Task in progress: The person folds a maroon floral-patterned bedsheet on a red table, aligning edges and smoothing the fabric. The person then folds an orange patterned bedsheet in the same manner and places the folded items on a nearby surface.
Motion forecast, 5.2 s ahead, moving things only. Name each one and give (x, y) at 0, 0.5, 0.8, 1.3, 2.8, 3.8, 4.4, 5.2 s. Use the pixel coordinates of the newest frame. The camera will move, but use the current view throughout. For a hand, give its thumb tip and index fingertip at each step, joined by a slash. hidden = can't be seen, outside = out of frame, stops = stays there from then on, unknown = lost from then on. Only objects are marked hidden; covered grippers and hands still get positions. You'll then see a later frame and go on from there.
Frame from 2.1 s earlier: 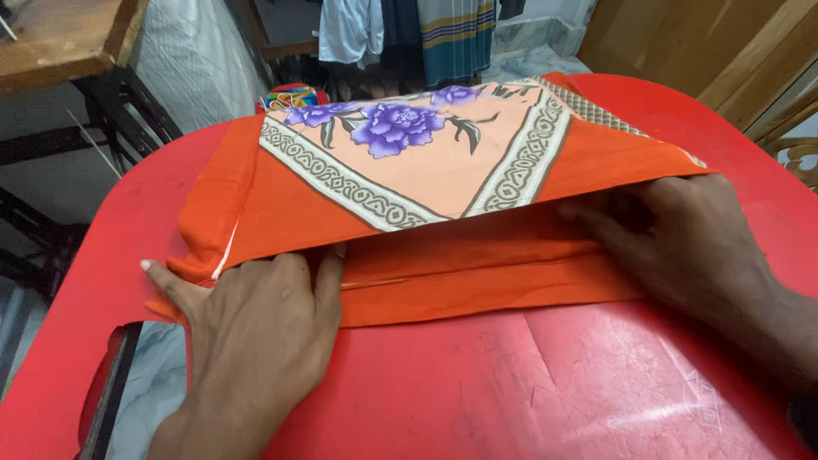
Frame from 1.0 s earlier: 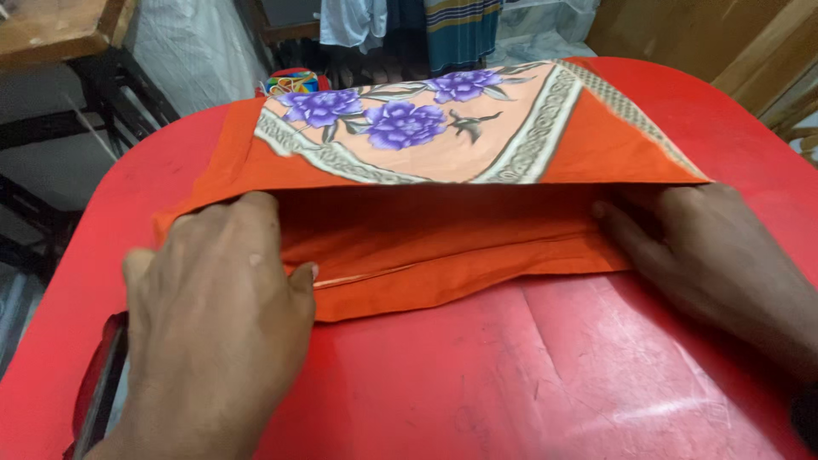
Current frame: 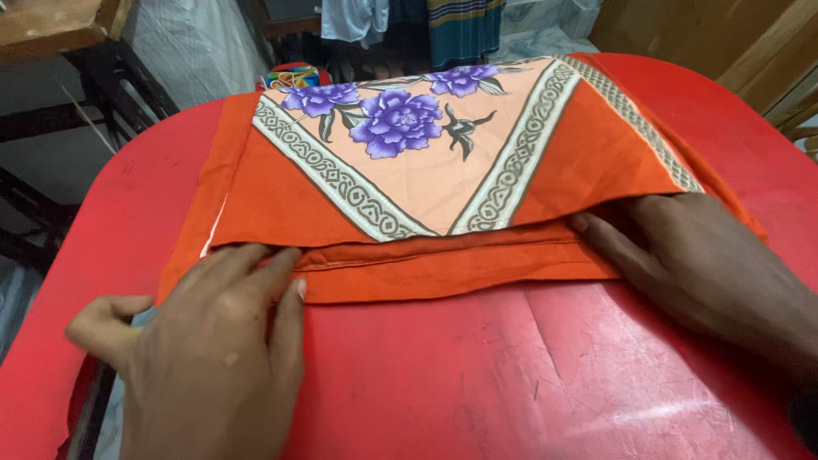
orange floral-patterned bedsheet: (435, 179) (468, 173) (471, 173) (453, 177) (417, 178) (418, 172) (435, 172) (439, 200)
left hand: (280, 290)/(271, 258) (304, 251)/(302, 244) (435, 282)/(463, 241) (620, 230)/(575, 207) (368, 258)/(308, 288) (336, 255)/(296, 285) (358, 154)/(338, 155) (410, 377)/(395, 223)
right hand: (588, 224)/(621, 250) (619, 204)/(660, 239) (617, 198)/(633, 205) (609, 193)/(628, 195) (646, 246)/(634, 216) (544, 183)/(539, 113) (535, 204)/(538, 130) (566, 256)/(572, 161)

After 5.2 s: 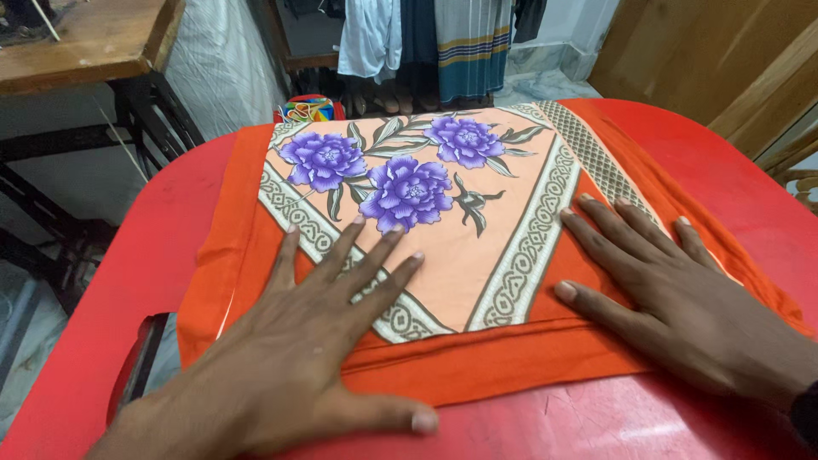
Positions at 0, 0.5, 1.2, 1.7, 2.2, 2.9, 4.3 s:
orange floral-patterned bedsheet: (447, 243) (455, 238) (431, 219) (449, 222) (444, 207) (436, 200) (452, 185)
left hand: (416, 416)/(405, 263) (397, 373)/(429, 275) (373, 305)/(405, 249) (302, 313)/(368, 289) (252, 229)/(284, 196) (241, 213)/(259, 184) (256, 156)/(220, 133)
right hand: (568, 299)/(573, 208) (560, 366)/(529, 258) (602, 280)/(529, 239) (690, 291)/(602, 279) (688, 209)/(612, 188) (696, 224)/(677, 186) (674, 162)/(666, 137)

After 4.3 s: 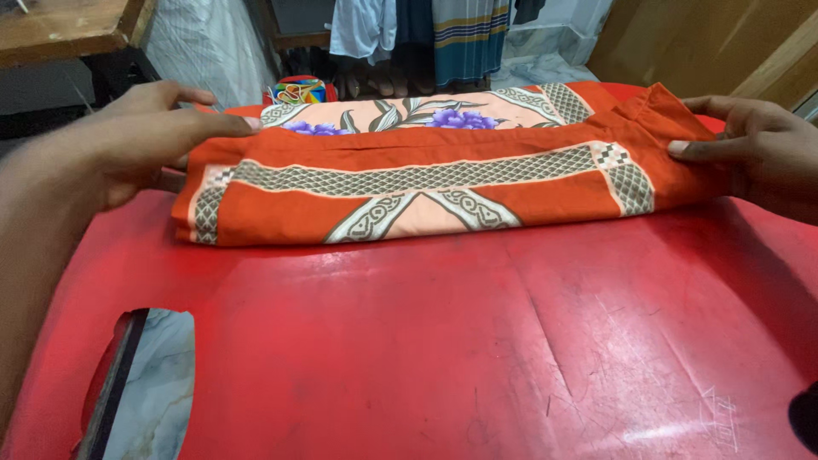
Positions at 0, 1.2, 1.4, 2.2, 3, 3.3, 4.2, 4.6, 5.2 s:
orange floral-patterned bedsheet: (447, 164) (436, 163) (443, 164) (457, 197) (468, 210) (460, 200) (429, 202) (432, 201) (425, 199)
left hand: (245, 132)/(208, 109) (334, 148)/(327, 119) (410, 203)/(395, 145) (313, 281)/(269, 180) (325, 208)/(285, 150) (224, 243)/(170, 277) (182, 267)/(171, 276) (196, 325)/(186, 310) (176, 280)/(167, 296)
right hand: (670, 141)/(663, 116) (560, 149)/(562, 99) (462, 200)/(440, 141) (607, 228)/(607, 151) (500, 244)/(508, 163) (394, 230)/(392, 165) (305, 242)/(299, 180) (303, 240)/(298, 177) (305, 231)/(289, 177)

